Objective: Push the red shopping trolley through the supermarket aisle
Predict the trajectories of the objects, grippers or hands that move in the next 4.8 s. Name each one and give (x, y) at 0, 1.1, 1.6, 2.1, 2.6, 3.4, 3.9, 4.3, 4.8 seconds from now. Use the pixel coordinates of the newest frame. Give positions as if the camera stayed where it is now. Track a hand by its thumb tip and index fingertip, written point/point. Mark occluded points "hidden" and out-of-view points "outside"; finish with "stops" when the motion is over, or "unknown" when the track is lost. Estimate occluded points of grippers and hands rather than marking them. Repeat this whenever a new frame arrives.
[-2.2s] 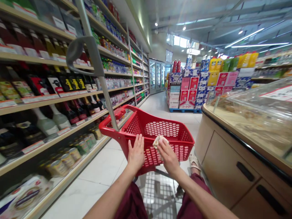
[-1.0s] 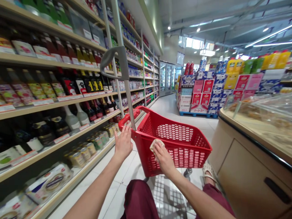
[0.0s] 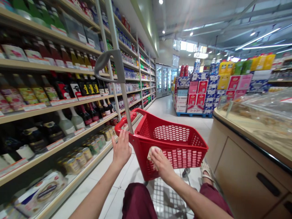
small white cleaning cloth: (153, 153) (184, 154) (201, 151) (206, 165) (202, 150) (177, 143) (171, 152) (170, 141) (189, 142)
left hand: (127, 146)/(129, 131) (157, 151)/(159, 138) (167, 154)/(169, 142) (167, 154)/(169, 143) (167, 155)/(170, 143) (153, 147)/(155, 135) (153, 149)/(155, 138) (146, 149)/(150, 136) (154, 151)/(156, 138)
right hand: (155, 161)/(150, 154) (187, 162)/(181, 155) (204, 162)/(197, 154) (210, 167)/(202, 158) (206, 161)/(202, 151) (182, 156)/(177, 148) (172, 160)/(166, 155) (174, 146)/(169, 139) (193, 149)/(187, 142)

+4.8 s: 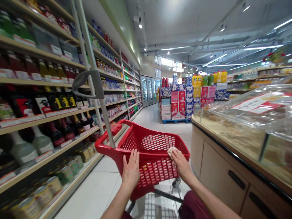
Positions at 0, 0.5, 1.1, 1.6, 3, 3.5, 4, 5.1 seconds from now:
small white cleaning cloth: (172, 152) (180, 152) (169, 152) (161, 152) (109, 102) (116, 118) (121, 139) (120, 111)
left hand: (137, 168)/(139, 152) (139, 170)/(140, 153) (147, 169)/(149, 153) (149, 169)/(151, 154) (111, 165)/(116, 147) stops
right hand: (176, 159)/(170, 152) (180, 157)/(175, 150) (173, 158)/(167, 150) (166, 159)/(160, 151) (115, 119)/(105, 111) (124, 133)/(114, 127) (126, 145)/(116, 142) (127, 129)/(117, 123)

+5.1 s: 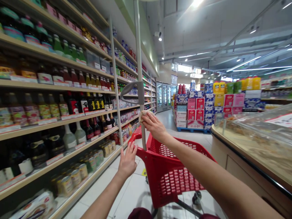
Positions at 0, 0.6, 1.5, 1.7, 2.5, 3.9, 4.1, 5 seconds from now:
small white cleaning cloth: (145, 116) (145, 146) (154, 160) (160, 175) (172, 171) (199, 163) (203, 162) (203, 162)
left hand: (132, 162)/(137, 146) (133, 162)/(138, 146) (144, 158)/(146, 144) (151, 161)/(155, 148) (156, 165)/(159, 152) (162, 168)/(162, 155) stops
right hand: (149, 131)/(142, 126) (146, 156)/(141, 150) (153, 173)/(150, 166) (158, 179)/(155, 173) (172, 178)/(168, 171) (202, 170)/(195, 160) (201, 168)/(194, 160) (204, 168)/(198, 160)

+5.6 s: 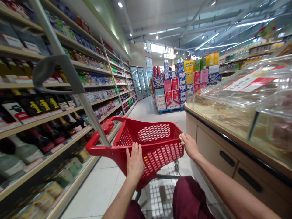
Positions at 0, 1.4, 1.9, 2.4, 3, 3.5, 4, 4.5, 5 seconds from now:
small white cleaning cloth: (182, 138) (175, 162) (163, 150) (159, 146) (158, 164) (143, 153) (139, 161) (130, 174) (106, 163)
left hand: (140, 159)/(139, 145) (142, 164)/(143, 147) (143, 164)/(143, 147) (143, 164)/(142, 148) (143, 166)/(143, 149) (131, 176)/(135, 158) (114, 181)/(118, 161) (108, 187)/(109, 167) (104, 189)/(105, 169)
right hand: (180, 141)/(176, 137) (177, 164)/(170, 159) (168, 161)/(163, 155) (163, 159)/(158, 153) (161, 167)/(155, 162) (151, 164)/(144, 158) (141, 167)/(134, 164) (130, 173)/(123, 171) (112, 172)/(106, 166)

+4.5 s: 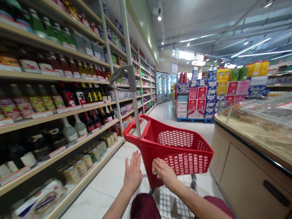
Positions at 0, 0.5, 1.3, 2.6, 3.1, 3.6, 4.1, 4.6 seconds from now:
small white cleaning cloth: (156, 166) (140, 149) (173, 145) (197, 149) (206, 149) (204, 149) (199, 149) (216, 151)
left hand: (138, 170)/(140, 154) (135, 170)/(137, 154) (150, 151)/(151, 139) (163, 157)/(164, 144) stops
right hand: (156, 166)/(150, 161) (144, 159)/(140, 151) (172, 147)/(168, 143) (202, 155)/(196, 148) (203, 151)/(198, 146) (205, 153)/(200, 147) (204, 158)/(197, 150) (217, 163)/(212, 152)

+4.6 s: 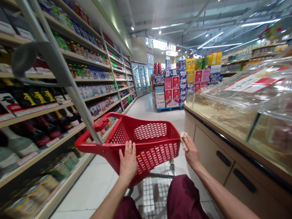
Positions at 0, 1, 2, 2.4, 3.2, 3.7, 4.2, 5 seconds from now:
small white cleaning cloth: (184, 139) (175, 158) (157, 144) (150, 146) (141, 145) (131, 155) (128, 170) (106, 148)
left hand: (134, 159)/(134, 144) (134, 160)/(135, 145) (136, 163)/(138, 148) (134, 169)/(136, 154) (122, 179)/(125, 161) (116, 183)/(118, 164) (107, 190)/(109, 169) (98, 186)/(99, 165)
right hand: (185, 149)/(181, 141) (178, 161)/(171, 155) (162, 157)/(157, 150) (155, 158)/(150, 151) (146, 158)/(141, 150) (135, 164)/(129, 159) (128, 175)/(121, 171) (108, 152)/(102, 145)

